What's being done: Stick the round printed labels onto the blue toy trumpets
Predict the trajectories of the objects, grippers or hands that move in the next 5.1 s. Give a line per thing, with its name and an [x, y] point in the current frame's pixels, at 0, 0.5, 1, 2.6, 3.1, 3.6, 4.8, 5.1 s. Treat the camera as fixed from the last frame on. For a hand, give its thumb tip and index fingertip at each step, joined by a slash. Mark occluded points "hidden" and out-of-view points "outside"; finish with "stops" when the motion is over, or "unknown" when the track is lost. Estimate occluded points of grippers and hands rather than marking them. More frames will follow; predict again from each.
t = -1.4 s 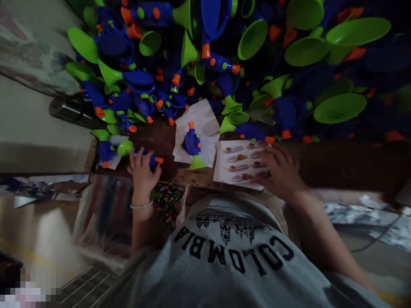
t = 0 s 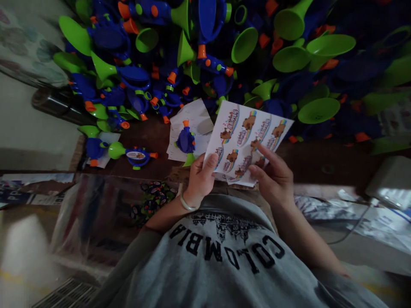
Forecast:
blue toy trumpet with green bell: [186, 142] [186, 142] [186, 142] [186, 142] [186, 142] [189, 140] [241, 154] [247, 154]
printed label sheet: [247, 143] [239, 140] [235, 159] [271, 154] [244, 157] [229, 159] stops
stack of white backing sheets: [191, 130] [191, 130] [191, 130] [191, 130] [191, 130] [191, 130] [190, 133] [190, 141]
oval printed label: hidden hidden hidden [238, 180] [256, 180] [271, 136] [295, 111] [300, 112]
left hand: [214, 154]/[219, 157] [222, 165]/[216, 142] [226, 161]/[221, 159] [236, 148]/[232, 146] [247, 177]/[246, 174] [201, 144]/[187, 124] [201, 134]/[204, 118] [182, 147]/[195, 135]
right hand: [251, 166]/[257, 146] [243, 166]/[259, 144] [255, 160]/[259, 156] [238, 199]/[236, 205] [246, 189]/[240, 190] [238, 173]/[281, 153] [244, 164]/[305, 116] [248, 164]/[307, 114]

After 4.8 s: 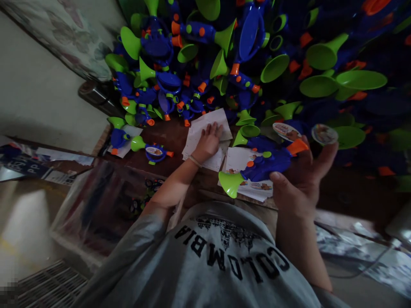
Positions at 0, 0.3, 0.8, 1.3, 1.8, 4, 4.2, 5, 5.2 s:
blue toy trumpet with green bell: [265, 166] [270, 166] [267, 167] [254, 164] [243, 158] [266, 166] [264, 166] [254, 164] [264, 165]
oval printed label: [286, 132] [292, 133] [290, 134] [264, 136] [294, 171] [261, 172] [260, 169] [250, 173] [265, 169]
oval printed label: [324, 134] [329, 136] [327, 135] [298, 134] [400, 148] hidden hidden [290, 134] [316, 133]
left hand: [217, 142]/[222, 126] [200, 151]/[214, 141] [209, 159]/[218, 149] [250, 200]/[246, 147] [244, 167]/[240, 145] [255, 187]/[248, 163] [252, 181]/[245, 157] [260, 174]/[257, 158] [257, 183]/[260, 176]
right hand: [264, 176]/[333, 140] [267, 176]/[336, 139] [265, 179]/[334, 141] [258, 168]/[303, 137] [293, 167]/[346, 157] unknown

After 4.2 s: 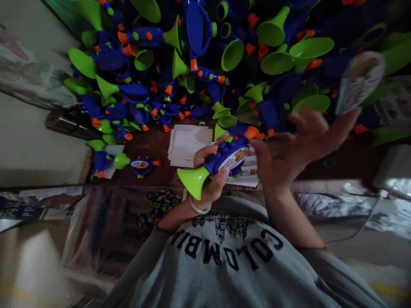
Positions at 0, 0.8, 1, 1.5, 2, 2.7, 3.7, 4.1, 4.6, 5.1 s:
blue toy trumpet with green bell: [226, 157] [216, 158] [227, 157] [204, 157] [225, 152] [230, 149] [216, 150] [145, 156] stops
printed label sheet: [246, 171] [246, 171] [246, 171] [246, 171] [246, 171] [246, 171] [246, 171] [246, 171] [235, 160] [235, 160]
oval printed label: [234, 159] [227, 165] [241, 157] hidden hidden hidden hidden hidden hidden hidden
oval printed label: hidden [251, 119] [270, 112] [226, 150] [236, 160] [236, 160] [219, 158] hidden hidden hidden
left hand: [229, 172]/[217, 151] [234, 164]/[232, 148] [237, 172]/[242, 164] [223, 170]/[210, 142] [237, 179]/[225, 142] [235, 172]/[227, 143] [212, 169]/[208, 151] [168, 165]/[159, 152] [219, 169]/[217, 157] [218, 159]/[210, 146]

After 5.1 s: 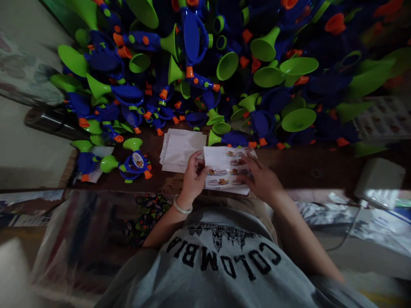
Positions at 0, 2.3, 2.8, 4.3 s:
blue toy trumpet with green bell: [233, 139] hidden [231, 139] [223, 160]
printed label sheet: [227, 168] [210, 158] [230, 166] [232, 177]
oval printed label: hidden [317, 123] [227, 118] [282, 112]
left hand: [210, 165]/[203, 152] [201, 162]/[201, 158] [228, 181]/[230, 166] [227, 174]/[217, 157]
right hand: [239, 173]/[239, 157] [256, 166]/[290, 142] [236, 145]/[228, 129] [235, 160]/[277, 133]

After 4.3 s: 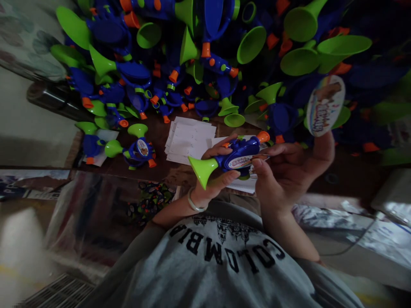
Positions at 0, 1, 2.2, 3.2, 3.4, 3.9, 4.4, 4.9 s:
blue toy trumpet with green bell: [234, 157] [235, 157] [235, 154] [251, 153] [250, 153] [252, 154] [127, 143] [123, 142]
oval printed label: [326, 105] [348, 100] [281, 131] [242, 162] [241, 161] [242, 162] hidden hidden
left hand: [239, 173]/[230, 152] [233, 169]/[230, 155] [243, 177]/[227, 141] [239, 177]/[234, 140] [237, 172]/[234, 142] [240, 176]/[237, 150] [157, 148]/[140, 135] [182, 144]/[176, 133]
right hand: [251, 158]/[315, 132] [258, 154]/[329, 125] [231, 181]/[260, 148] [253, 158]/[261, 158] [252, 157]/[258, 158] [250, 154]/[276, 140] [241, 163]/[251, 143] [239, 165]/[247, 148]

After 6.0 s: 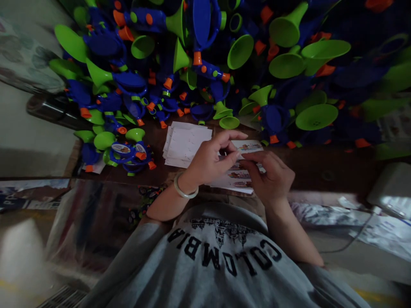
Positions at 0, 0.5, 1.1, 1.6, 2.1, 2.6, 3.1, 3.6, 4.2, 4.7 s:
blue toy trumpet with green bell: hidden hidden hidden hidden hidden hidden hidden [215, 103] [224, 92] [251, 148]
printed label sheet: [234, 171] [235, 172] [235, 170] [236, 174] [237, 172] [241, 171] [238, 171] [235, 160] stops
oval printed label: hidden hidden hidden hidden hidden [295, 123] [260, 142] [280, 155] [336, 122] [346, 103]
left hand: [241, 153]/[247, 138] [242, 155]/[248, 139] [240, 145]/[243, 131] [242, 152]/[249, 137] [244, 154]/[252, 140] [242, 143]/[244, 132] [243, 149]/[248, 140] [229, 121]/[232, 108] [203, 80]/[210, 92] [208, 166]/[235, 129]
right hand: [243, 158]/[240, 158] [246, 165]/[241, 166] [244, 176]/[241, 180] [248, 160]/[249, 151] [249, 168]/[243, 170] [248, 169]/[279, 149] [249, 169]/[243, 167] [258, 174]/[282, 167] [265, 164]/[343, 145] [266, 151]/[335, 119]

